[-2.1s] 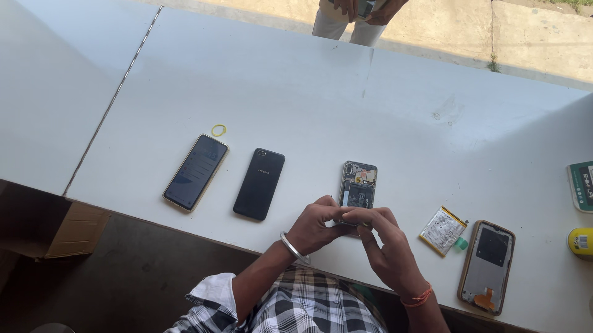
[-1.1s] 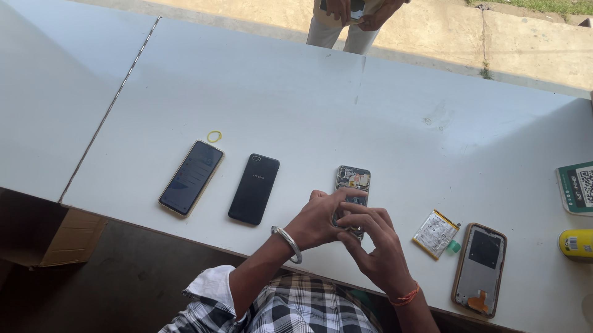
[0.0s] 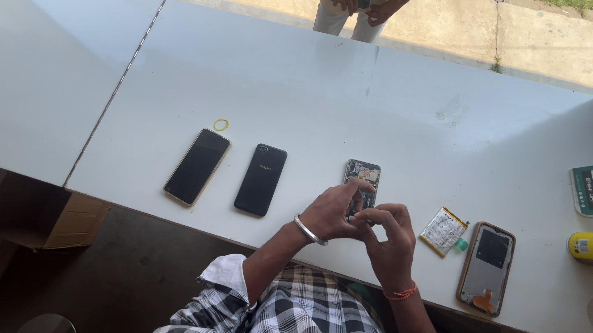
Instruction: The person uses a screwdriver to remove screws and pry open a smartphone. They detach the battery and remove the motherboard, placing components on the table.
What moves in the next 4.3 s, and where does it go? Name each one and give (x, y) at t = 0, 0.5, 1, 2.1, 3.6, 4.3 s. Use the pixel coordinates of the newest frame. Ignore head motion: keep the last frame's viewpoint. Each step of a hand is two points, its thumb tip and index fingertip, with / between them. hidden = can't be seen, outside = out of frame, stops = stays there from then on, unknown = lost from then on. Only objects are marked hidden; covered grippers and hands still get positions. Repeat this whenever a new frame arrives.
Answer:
green precision screwdriver: (364, 220) (384, 222) (389, 239) (374, 224) (383, 223) (373, 222)
left hand: (367, 237)/(366, 192) (357, 252)/(365, 198) (365, 247)/(364, 232) (371, 233)/(375, 226) (381, 239)/(405, 191) (374, 232)/(396, 185)
right hand: (353, 218)/(359, 209) (383, 222)/(396, 210) (392, 240)/(405, 232) (368, 227)/(367, 209) (381, 228)/(382, 211) (378, 227)/(369, 219)

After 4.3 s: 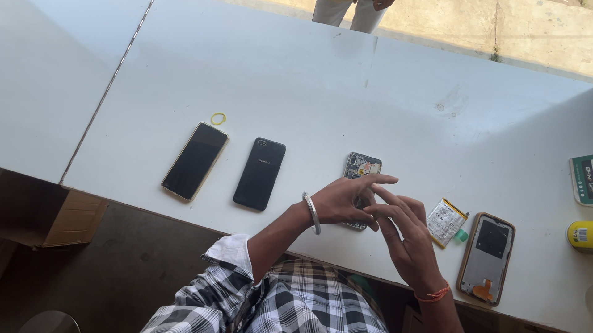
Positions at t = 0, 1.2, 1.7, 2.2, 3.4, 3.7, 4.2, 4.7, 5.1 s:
green precision screwdriver: (373, 215) (360, 212) (361, 211) (345, 204) (342, 202) (343, 201) (343, 203) (341, 204) (341, 197)
left hand: (374, 225)/(395, 177) (340, 231)/(338, 208) (342, 231)/(338, 212) (345, 212)/(348, 201) (346, 212)/(354, 179) (356, 207)/(346, 181) (348, 210)/(357, 161) (351, 216)/(361, 166) (350, 210)/(351, 163)
right hand: (378, 219)/(369, 212) (359, 214)/(374, 204) (359, 214)/(373, 202) (347, 212)/(340, 197) (347, 205)/(338, 198) (345, 208)/(344, 202) (348, 203)/(339, 198) (340, 209)/(334, 194) (341, 204)/(336, 190)

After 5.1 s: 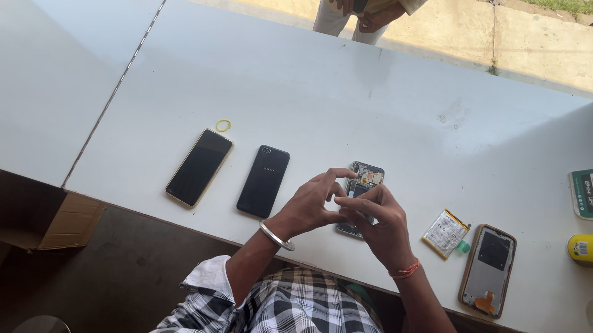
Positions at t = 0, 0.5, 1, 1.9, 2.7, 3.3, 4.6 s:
green precision screwdriver: (344, 205) (365, 210) (376, 232) (375, 232) (386, 234) (374, 231) (399, 205)
opened smartphone with exposed internals: (360, 200) (360, 200) (360, 199) (359, 199) (361, 200) (358, 201) (358, 211)
left hand: (352, 219)/(354, 172) (350, 225)/(357, 171) (336, 221)/(330, 217) (335, 218)/(334, 214) (346, 241)/(344, 233) (346, 235)/(338, 237) (361, 201)/(347, 169)
right hand: (344, 213)/(339, 199) (365, 211)/(367, 197) (362, 239)/(372, 217) (359, 241)/(371, 217) (375, 241)/(386, 221) (359, 241)/(368, 226) (410, 210)/(400, 202)

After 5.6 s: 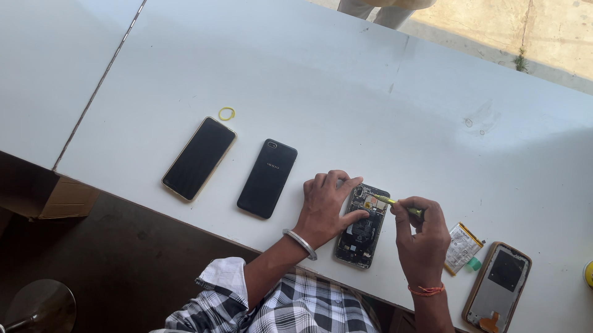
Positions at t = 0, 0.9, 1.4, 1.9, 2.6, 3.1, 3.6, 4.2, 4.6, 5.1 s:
green precision screwdriver: (397, 204) (387, 220) (387, 217) (388, 210) (385, 211) (382, 211) (391, 211) (391, 203) stops
right hand: (395, 205)/(406, 203) (383, 223)/(385, 209) (383, 219)/(386, 207) (384, 214)/(386, 203) (383, 216)/(384, 205) (380, 213)/(380, 203) (393, 219)/(395, 208) (391, 212)/(387, 201) (392, 205)/(390, 198) (391, 210)/(389, 201)

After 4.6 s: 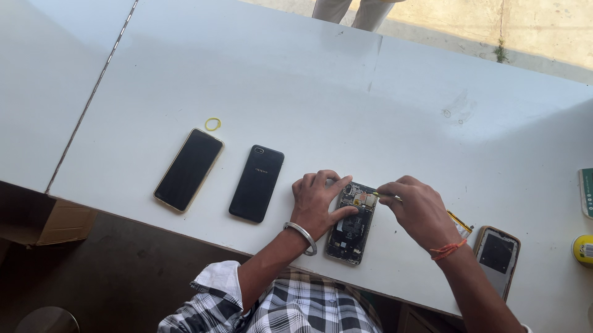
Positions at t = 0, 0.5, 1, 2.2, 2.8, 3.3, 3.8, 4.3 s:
green precision screwdriver: (383, 195) (381, 198) (377, 196) (398, 209) (382, 216) (380, 214) (376, 214) (375, 212)
opened smartphone with exposed internals: (351, 223) (351, 222) (350, 222) (351, 224) (352, 224) (351, 223) (351, 221) (352, 200)
left hand: (357, 214)/(349, 180) (355, 213)/(348, 178) (355, 213)/(347, 177) (358, 206)/(349, 174) (358, 223)/(345, 178) (358, 222)/(342, 179) (357, 220)/(343, 179) (351, 189)/(351, 171)
right hand: (382, 200)/(380, 193) (382, 205)/(380, 196) (382, 203)/(382, 196) (399, 216)/(400, 205) (379, 218)/(380, 206) (373, 214)/(375, 201) (366, 213)/(368, 198) (356, 192)/(356, 177)

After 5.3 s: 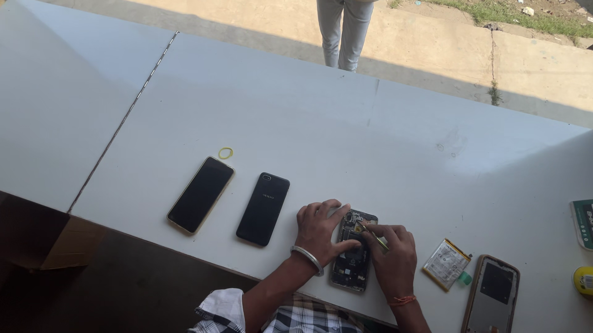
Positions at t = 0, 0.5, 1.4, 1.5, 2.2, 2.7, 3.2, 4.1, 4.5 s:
green precision screwdriver: (374, 236) (366, 230) (393, 240) (385, 242) (375, 246) (410, 231) (397, 218) stops
left hand: (359, 247)/(346, 207) (359, 248)/(345, 207) (361, 232)/(346, 209) (362, 228)/(358, 202) (361, 224)/(361, 214) (367, 237)/(363, 211) (376, 251)/(374, 224) stops
right hand: (366, 235)/(370, 228) (363, 230)/(376, 238) (369, 247)/(386, 234) (360, 251)/(383, 233) (355, 253)/(375, 233) (410, 233)/(420, 225) (402, 220)/(414, 209) (398, 217)/(411, 206) (397, 220)/(406, 206)

